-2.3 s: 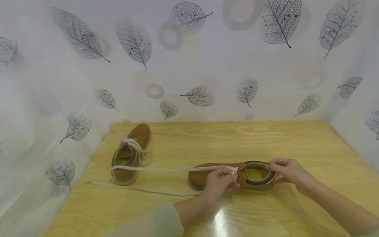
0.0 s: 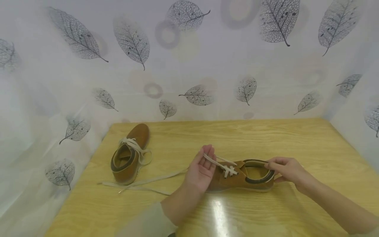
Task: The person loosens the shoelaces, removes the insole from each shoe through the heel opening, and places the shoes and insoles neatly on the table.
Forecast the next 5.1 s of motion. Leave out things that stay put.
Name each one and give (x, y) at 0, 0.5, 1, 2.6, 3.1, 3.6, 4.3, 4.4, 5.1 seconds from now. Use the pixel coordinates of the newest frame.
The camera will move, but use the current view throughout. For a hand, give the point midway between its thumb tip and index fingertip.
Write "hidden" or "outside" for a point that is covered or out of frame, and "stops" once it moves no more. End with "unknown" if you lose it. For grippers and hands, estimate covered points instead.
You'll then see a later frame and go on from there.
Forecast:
long white shoelace: (200, 161) (187, 154) (173, 153) (162, 175) (162, 181) (163, 187) stops
left hand: (204, 147) (184, 143) (164, 142) (81, 168) unknown

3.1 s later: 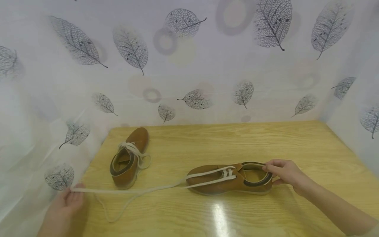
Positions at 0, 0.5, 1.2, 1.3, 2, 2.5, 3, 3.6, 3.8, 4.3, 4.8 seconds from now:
right hand: (264, 170) (264, 170) (264, 170) (264, 170) (264, 170) (264, 170) (263, 170) (263, 170) (263, 169) (255, 167) (252, 175)

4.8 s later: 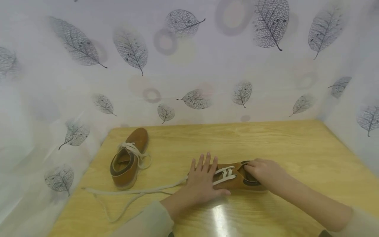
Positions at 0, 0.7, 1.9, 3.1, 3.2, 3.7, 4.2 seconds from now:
tan insole: hidden hidden (253, 173) (253, 169) (254, 169) (255, 169) (260, 168)
right hand: (251, 174) (249, 179) (244, 167) (252, 162) (253, 163) (260, 162) (267, 158)

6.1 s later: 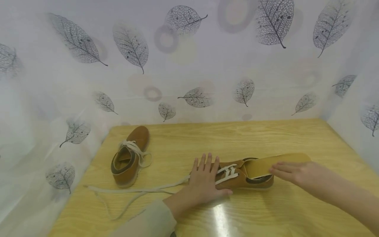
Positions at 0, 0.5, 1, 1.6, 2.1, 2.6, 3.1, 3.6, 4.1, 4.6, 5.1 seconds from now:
tan insole: (273, 165) (274, 163) (280, 162) (291, 163) (299, 162) (323, 162) (331, 169) (319, 167) (311, 169) stops
right hand: (284, 174) (261, 175) (270, 175) (286, 172) (300, 169) (329, 170) (336, 175) (319, 174) (315, 176) (305, 174) (293, 165)

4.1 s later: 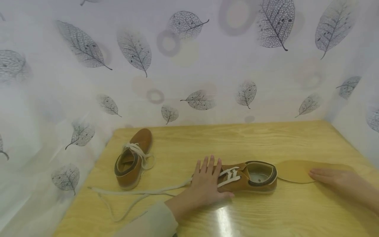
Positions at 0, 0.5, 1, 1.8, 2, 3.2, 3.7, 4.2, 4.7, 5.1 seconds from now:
brown leather shoe: (234, 178) (234, 178) (234, 178) (234, 178) (234, 179) (232, 165) (239, 154) (243, 151) (250, 146) (254, 144)
left hand: (228, 176) (232, 177) (240, 181) (249, 191) (254, 189) (245, 172) (238, 160) (242, 156) (247, 150) (251, 148)
right hand: (319, 179) (309, 177) (296, 168) (268, 161) (260, 162) (254, 158) (253, 154) (257, 153) (263, 148) (267, 147)

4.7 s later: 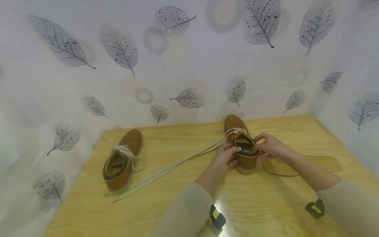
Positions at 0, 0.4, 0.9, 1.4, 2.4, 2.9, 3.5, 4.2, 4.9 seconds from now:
brown leather shoe: (240, 143) (244, 141) (248, 141) (253, 143) stops
left hand: (238, 147) (241, 145) (246, 144) (244, 144) (193, 147) (155, 147) (106, 149) (110, 162) (117, 163)
right hand: (253, 145) (257, 143) (262, 143) (266, 141) (236, 140) (213, 137) (161, 153) (139, 170) (131, 170)

